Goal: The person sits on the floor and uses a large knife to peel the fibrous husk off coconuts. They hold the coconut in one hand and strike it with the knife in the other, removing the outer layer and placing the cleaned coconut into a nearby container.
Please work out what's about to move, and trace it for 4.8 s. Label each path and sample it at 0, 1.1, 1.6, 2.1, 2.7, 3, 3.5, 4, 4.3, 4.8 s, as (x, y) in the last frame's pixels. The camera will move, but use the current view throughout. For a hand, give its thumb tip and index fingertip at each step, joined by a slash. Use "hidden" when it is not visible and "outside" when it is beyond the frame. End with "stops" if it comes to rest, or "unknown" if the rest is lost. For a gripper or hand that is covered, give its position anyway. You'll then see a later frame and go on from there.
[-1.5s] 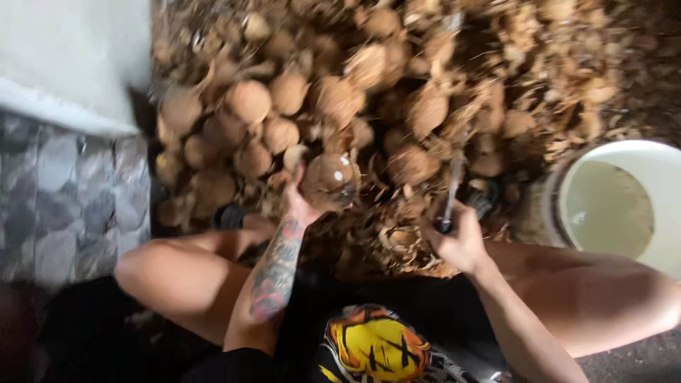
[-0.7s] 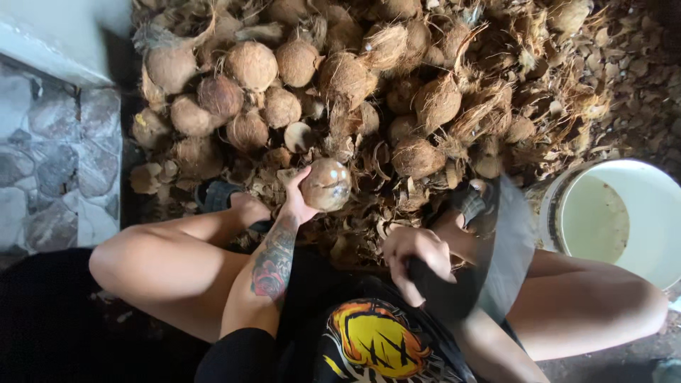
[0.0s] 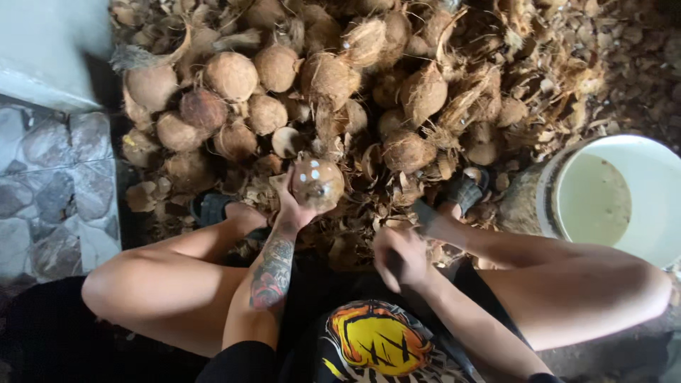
large curved knife: (428, 229) (475, 314) (466, 224) (360, 205) (379, 226) (454, 226) (398, 202) (381, 196) (457, 306) (495, 302)
smooth coconut with white spots: (317, 184) (335, 185) (329, 185) (327, 176) (331, 192) (334, 189) (325, 184) (317, 175) (324, 186) (328, 199)
left hand: (295, 169)/(315, 174) (318, 169)/(332, 172) (315, 170)/(326, 175) (305, 167)/(320, 171) (322, 169)/(327, 176) (319, 174)/(332, 182) (300, 165)/(318, 168) (281, 165)/(306, 155) (302, 168)/(318, 170) (313, 183)/(327, 183)
right hand: (369, 254)/(375, 255) (385, 261)/(387, 255) (381, 250)/(387, 257) (366, 259)/(378, 272) (374, 258)/(384, 278) (388, 254)/(394, 262) (387, 260)/(388, 264) (383, 250)/(391, 273) (378, 257)/(381, 262) (387, 277)/(385, 276)

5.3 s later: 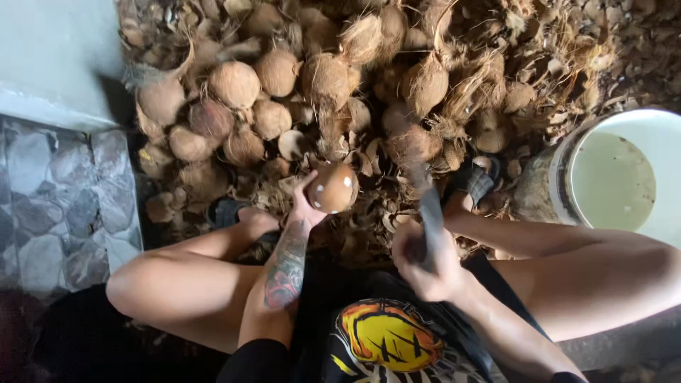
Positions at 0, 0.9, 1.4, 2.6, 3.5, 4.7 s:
large curved knife: (426, 197) (375, 219) (396, 233) (386, 221) (410, 174) (377, 211)
smooth coconut with white spots: (332, 188) (335, 198) (329, 183) (330, 181) (329, 174) (334, 183)
left hand: (314, 175)/(323, 174) (331, 189)/(330, 178) (305, 172)/(316, 164) (301, 168)/(316, 160) (294, 163)/(319, 151) (317, 176)/(318, 173)
right hand: (394, 254)/(400, 265) (382, 262)/(387, 261) (390, 241)/(392, 260) (377, 247)/(388, 276) (395, 254)/(397, 253) (380, 258)/(388, 272)

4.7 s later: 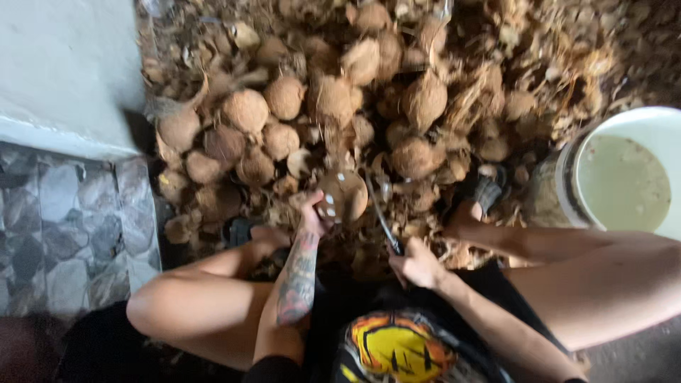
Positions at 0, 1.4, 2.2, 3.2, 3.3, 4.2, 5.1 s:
large curved knife: (383, 221) (407, 231) (374, 215) (365, 152) (365, 152) (372, 172) (372, 172)
smooth coconut with white spots: (342, 197) (333, 194) (340, 192) (323, 201) (320, 200) (47, 195) (209, 346)
left hand: (325, 191)/(326, 189) (311, 179)/(325, 178) (314, 180)/(329, 181) (299, 194)/(317, 197) (295, 195)/(314, 197) (93, 200)/(31, 186) outside/(207, 350)
right hand: (388, 267)/(397, 281) (385, 272)/(385, 254) (387, 262)/(392, 258) (366, 181)/(375, 167) (365, 184)/(374, 170) (55, 197)/(28, 167) (209, 349)/(218, 338)

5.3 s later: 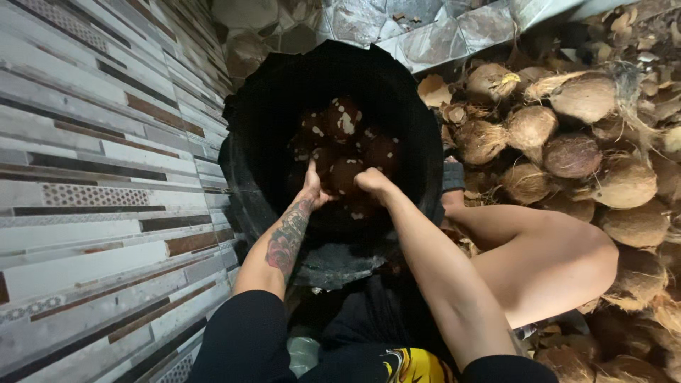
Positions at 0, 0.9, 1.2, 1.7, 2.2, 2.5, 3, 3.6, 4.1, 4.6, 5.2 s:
large curved knife: (533, 315) (533, 315) (533, 315) (533, 315) (533, 315) (549, 313) outside outside (568, 381) (542, 366) outside
hairy brown coconut: (576, 381) (576, 381) (575, 382) (569, 370) (584, 301) (574, 289) (548, 303) (551, 302) (557, 311) (560, 309) (581, 374)
left hand: (311, 155)/(333, 167) outside (651, 348)/(629, 337) (587, 315)/(570, 301) (612, 282)/(588, 280) (590, 260)/(576, 266) (559, 279)/(553, 281) (560, 278)/(553, 282) (581, 289)/(556, 290) (563, 279)/(560, 293) (592, 361)/(576, 358)
right hand: (350, 187)/(355, 186) outside (540, 380)/(588, 382) (536, 361)/(584, 373) (635, 364)/(640, 364) (517, 323)/(540, 337) outside outside outside outside outside

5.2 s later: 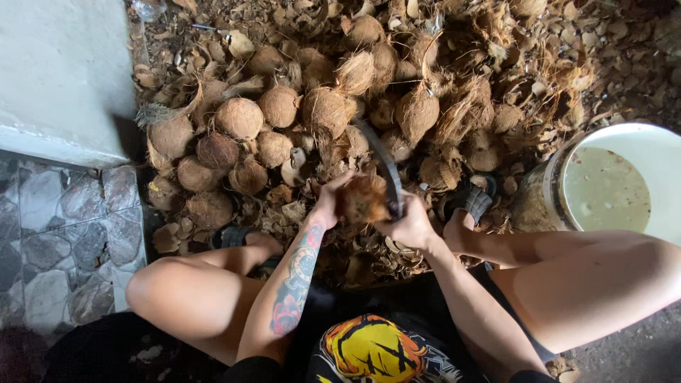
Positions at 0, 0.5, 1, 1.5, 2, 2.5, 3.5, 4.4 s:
large curved knife: (387, 170) (449, 109) (497, 92) (455, 90) (436, 211) (388, 215) (354, 225) (384, 229)
hairy brown coconut: (360, 199) (372, 218) (339, 203) (330, 191) (334, 198) (330, 197) (322, 195) (328, 204)
tuft of coconut husk fiber: hidden (406, 167) (471, 114) (428, 135) stops
left hand: (360, 179)/(368, 181) (354, 187)/(390, 194) (318, 183)/(336, 186) (306, 175)/(329, 175) (310, 185)/(328, 187) (307, 184)/(321, 187) stops
right hand: (374, 229)/(379, 222) (390, 188)/(406, 198) (445, 131)/(468, 114) (443, 135)/(459, 121) (377, 272)/(385, 269) (365, 282)/(369, 289) (368, 269)/(380, 283) (378, 259)/(385, 270)

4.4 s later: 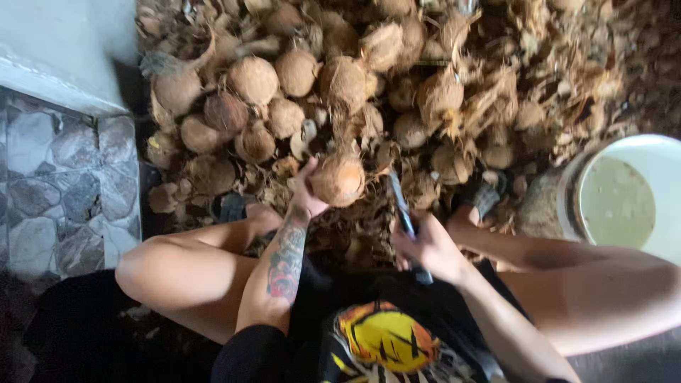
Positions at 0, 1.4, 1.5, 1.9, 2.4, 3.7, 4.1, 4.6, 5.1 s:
large curved knife: (402, 211) (450, 253) (372, 204) (482, 220) (433, 189) (411, 205) (385, 205) (400, 229) (379, 209)
left hand: (317, 162)/(333, 161) (309, 159)/(326, 162) (311, 160)/(327, 161) (315, 161)/(332, 162) (312, 145)/(326, 154) (323, 161)/(339, 162) (314, 166)/(328, 168) (314, 164)/(326, 163) (321, 155)/(328, 155)
right hand: (392, 241)/(398, 253) (383, 249)/(392, 254) (382, 246)/(392, 253) (395, 251)/(392, 252) (393, 252)/(399, 258) (387, 273)/(395, 277) (395, 254)/(403, 268) (390, 249)/(397, 269) (382, 249)/(391, 266)

